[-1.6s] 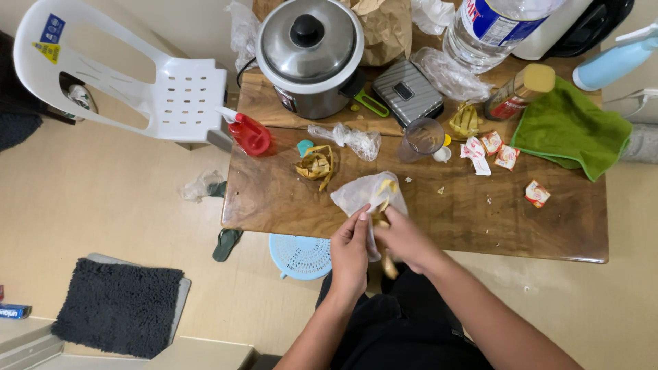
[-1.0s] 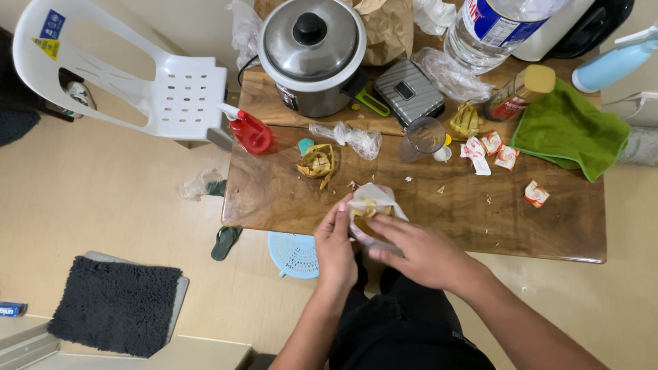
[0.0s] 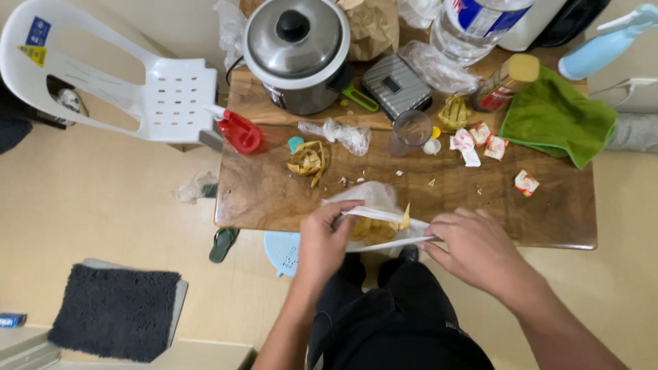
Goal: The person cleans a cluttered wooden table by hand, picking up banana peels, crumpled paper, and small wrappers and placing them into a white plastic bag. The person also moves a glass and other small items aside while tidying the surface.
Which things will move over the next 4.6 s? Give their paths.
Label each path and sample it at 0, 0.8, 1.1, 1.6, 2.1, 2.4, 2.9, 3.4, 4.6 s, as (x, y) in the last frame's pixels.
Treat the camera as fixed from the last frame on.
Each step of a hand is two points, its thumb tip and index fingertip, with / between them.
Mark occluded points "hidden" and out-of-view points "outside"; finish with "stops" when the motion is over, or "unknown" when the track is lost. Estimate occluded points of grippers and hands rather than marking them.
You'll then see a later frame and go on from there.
white plastic bag: (374, 217) (359, 247) (352, 256) (331, 266) (322, 271) (322, 266) (325, 257) (354, 226) (356, 223)
yellow banana peel: (376, 228) (359, 253) (350, 260) (337, 277) (331, 276) (330, 272) (338, 262) (357, 228) hidden
clear drinking glass: (409, 133) (409, 133) (402, 128) (275, 163) (246, 173) stops
yellow banana peel: (306, 159) (306, 159) (306, 159) (306, 159) (306, 159) (309, 160) (337, 115) (400, 113) (347, 231)
small clear plastic wrapper: (340, 135) (340, 135) (340, 135) (340, 135) (340, 135) (340, 135) (319, 113) (382, 92) (349, 215)
left hand: (353, 217)/(358, 203) (356, 230)/(363, 237) (343, 240)/(352, 251) (327, 259)/(344, 262) (322, 262)/(338, 263) (319, 256)/(335, 255) (329, 249)/(344, 249) (335, 202)/(354, 207) (335, 200)/(342, 191)
right hand: (428, 252)/(427, 240) (409, 164)/(437, 139) (385, 145)/(420, 115) (272, 187)/(281, 145) (275, 182)/(266, 148) (311, 172)/(308, 151) (330, 135)/(330, 108) (388, 125)/(386, 112) (372, 240)/(381, 229)

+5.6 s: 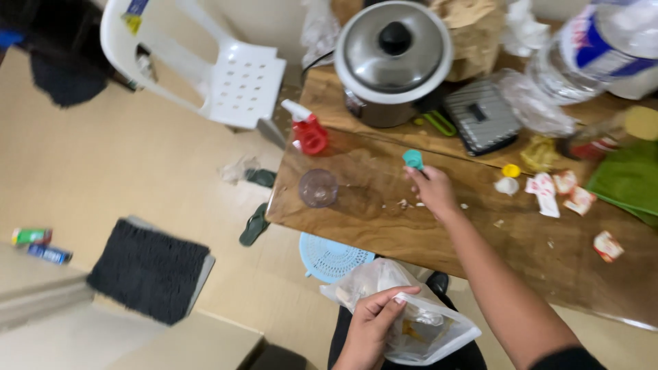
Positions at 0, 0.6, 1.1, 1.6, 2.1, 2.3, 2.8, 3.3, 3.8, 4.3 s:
white plastic bag: (406, 313) (547, 322) (549, 316) (515, 301) (478, 293) (476, 295) (508, 300) (478, 290) (498, 293) (498, 273)
yellow banana peel: (413, 329) (563, 336) (586, 330) (560, 313) (514, 301) (508, 301) (539, 304) (504, 288) (517, 296) hidden
small teal cap: (413, 159) outside (628, 309) (610, 306) stops
yellow banana peel: (540, 153) (540, 153) (540, 153) (540, 153) (540, 153) (540, 153) (540, 153) (539, 166) (574, 210) (483, 280)
left hand: (402, 300)/(417, 292) (530, 282)/(549, 276) (522, 271)/(538, 264) (476, 260)/(488, 249) (434, 270)/(444, 256) (433, 276)/(442, 264) (466, 274)/(478, 260) (434, 272)/(445, 261) (458, 262)/(469, 250) (475, 268)/(486, 262)
right hand: (409, 171)/(410, 176) outside (630, 320)/(615, 321) (569, 263)/(590, 255) (513, 243)/(518, 232) (508, 239)/(509, 234) (563, 273)/(559, 264) (510, 187)/(535, 160) (567, 235)/(564, 227) (484, 300)/(478, 274)

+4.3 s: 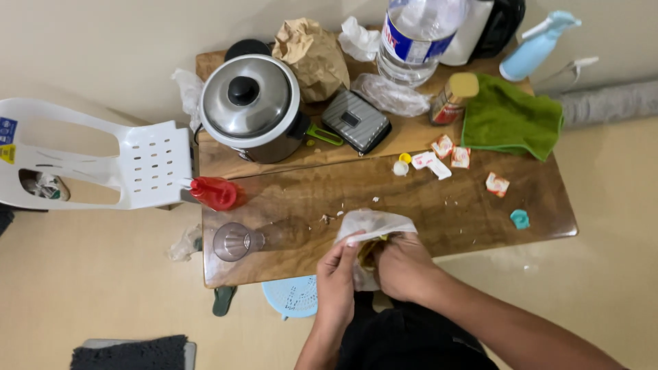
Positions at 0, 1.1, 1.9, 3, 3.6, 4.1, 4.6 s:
white plastic bag: (374, 238) (384, 221) (385, 240) (361, 271) (332, 279) (328, 307) (323, 316)
yellow banana peel: (371, 250) (387, 224) (389, 252) (363, 286) (336, 287) (335, 316) (329, 325)
yellow bottle cap: (405, 158) (397, 155) (370, 243) (346, 273) (319, 275) (313, 306) (307, 315)
small food scraps: (332, 216) (332, 216) (332, 216) (332, 216) (332, 216) (332, 216) (325, 232)
left hand: (353, 243)/(364, 234) (353, 214)/(363, 203) (351, 255)/(355, 240) (329, 280)/(339, 267) (291, 282)/(301, 270) (294, 311)/(303, 298) (287, 320)/(296, 304)
right hand: (376, 266)/(366, 246) (394, 164)/(401, 154) (324, 166)/(320, 155) (378, 212)/(371, 203) (376, 216)/(376, 203) (358, 218)/(357, 211) (323, 233)/(319, 226)

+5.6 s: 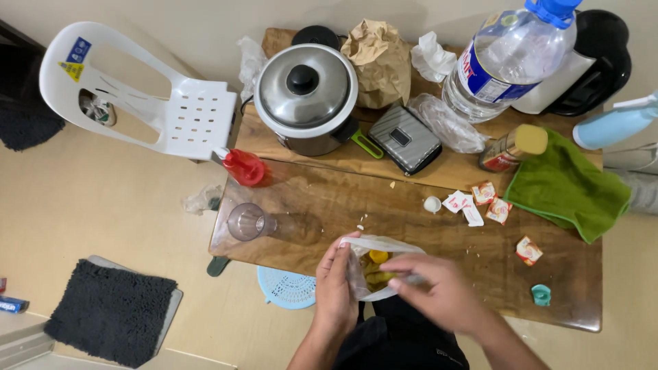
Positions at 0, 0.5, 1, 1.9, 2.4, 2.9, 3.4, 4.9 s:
white plastic bag: (380, 265) (371, 250) (368, 250) (347, 254) (345, 263) (372, 293) (386, 280) (418, 255)
yellow banana peel: (376, 276) (372, 252) (369, 254) hidden hidden hidden hidden hidden
yellow bottle cap: (378, 256) (369, 235) (367, 236) hidden hidden hidden hidden hidden
crumpled clear plastic bag: (448, 123) (431, 125) (440, 135) (344, 273) (345, 275) hidden hidden hidden
left hand: (344, 245)/(358, 235) (336, 236)/(349, 227) (333, 239)/(347, 230) (327, 245)/(343, 237) (316, 251)/(332, 243) (349, 270)/(357, 258) (383, 294)/(396, 281) (382, 251)/(391, 242)
right hand: (394, 284)/(387, 268) (429, 158)/(428, 156) (435, 154)/(447, 159) (346, 291)/(343, 263) (364, 328)/(348, 271) (399, 305)/(394, 290) (403, 298)/(422, 274) (422, 290)/(415, 222)

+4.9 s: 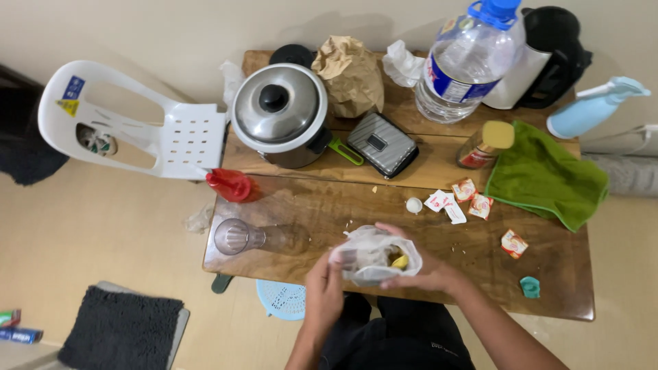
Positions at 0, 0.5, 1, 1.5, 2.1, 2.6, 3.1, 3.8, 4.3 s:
white plastic bag: (376, 257) (364, 244) (359, 247) (348, 233) (339, 200) (348, 198) (351, 197) (346, 195) (329, 211)
crumpled white tissue: (403, 65) (403, 65) (403, 65) (403, 65) (401, 59) (352, 40) (377, 82) (417, 149) (356, 209)
brown paper bag: (349, 76) (349, 76) (349, 76) (349, 76) (349, 76) (340, 63) (389, 27) (370, 36) (370, 36)
left hand: (338, 255)/(349, 246) (367, 272)/(340, 239) (367, 276)/(342, 236) (348, 250)/(339, 225) (361, 227)/(337, 213) (365, 226)/(347, 211) (387, 239)/(361, 210) (347, 226)/(346, 205) (352, 227)/(355, 213)
right hand: (381, 290)/(375, 225) (355, 270)/(349, 239) (355, 263)/(351, 237) (358, 261)/(363, 214) (387, 81)/(399, 47) (350, 86)/(350, 43) (392, 33)/(407, 19) (418, 147)/(416, 145) (354, 237)/(351, 225)

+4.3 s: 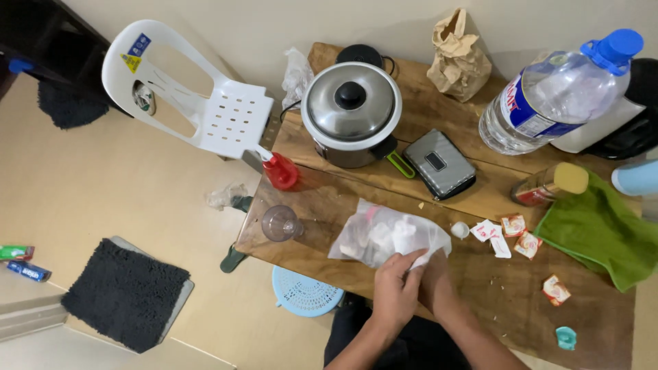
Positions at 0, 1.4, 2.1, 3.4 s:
white plastic bag: (389, 238) (406, 309) (425, 310) (418, 360)
left hand: (420, 265)/(424, 250) (382, 280)/(382, 272) (398, 305)/(404, 299) outside
right hand: (405, 267)/(403, 255) (450, 320)/(453, 304) (463, 337)/(475, 333) (411, 346)/(387, 332)

